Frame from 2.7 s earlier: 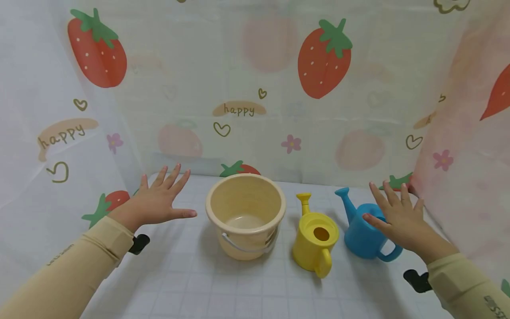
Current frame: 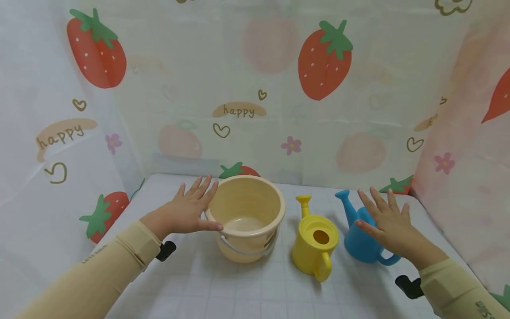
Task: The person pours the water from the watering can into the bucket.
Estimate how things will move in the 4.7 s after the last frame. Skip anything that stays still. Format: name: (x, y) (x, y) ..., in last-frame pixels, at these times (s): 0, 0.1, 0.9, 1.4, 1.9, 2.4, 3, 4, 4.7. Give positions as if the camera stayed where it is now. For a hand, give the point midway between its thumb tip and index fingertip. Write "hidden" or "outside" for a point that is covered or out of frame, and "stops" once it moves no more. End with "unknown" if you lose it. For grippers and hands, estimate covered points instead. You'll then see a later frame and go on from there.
right hand: (346, 202) (345, 203) (345, 202) (345, 201) (344, 202) (339, 210) (331, 236) (310, 259) (323, 254)

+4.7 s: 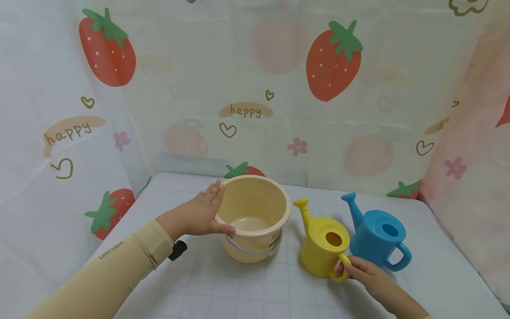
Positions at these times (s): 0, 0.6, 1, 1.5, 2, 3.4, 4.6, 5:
yellow watering can: (324, 247) (329, 248) (330, 247) (332, 247) (339, 242) (350, 219) (333, 198) (329, 198)
right hand: (329, 258) (339, 250) (340, 245) (344, 242) (351, 238) (368, 217) (349, 191) (343, 187)

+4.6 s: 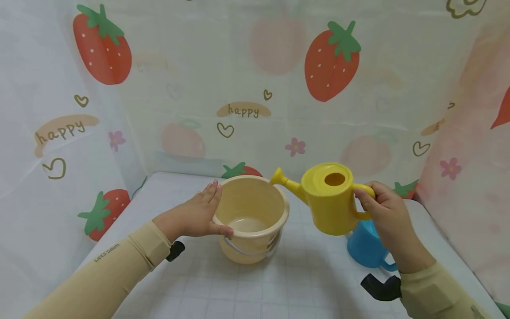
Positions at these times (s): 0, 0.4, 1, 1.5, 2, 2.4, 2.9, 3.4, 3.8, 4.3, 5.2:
yellow watering can: (331, 199) (328, 199) (328, 196) (327, 196) (325, 196) stops
right hand: (347, 192) (341, 188) (337, 183) (333, 183) (329, 181) (330, 181) (329, 180) (328, 179) (328, 178) (326, 178) (324, 180)

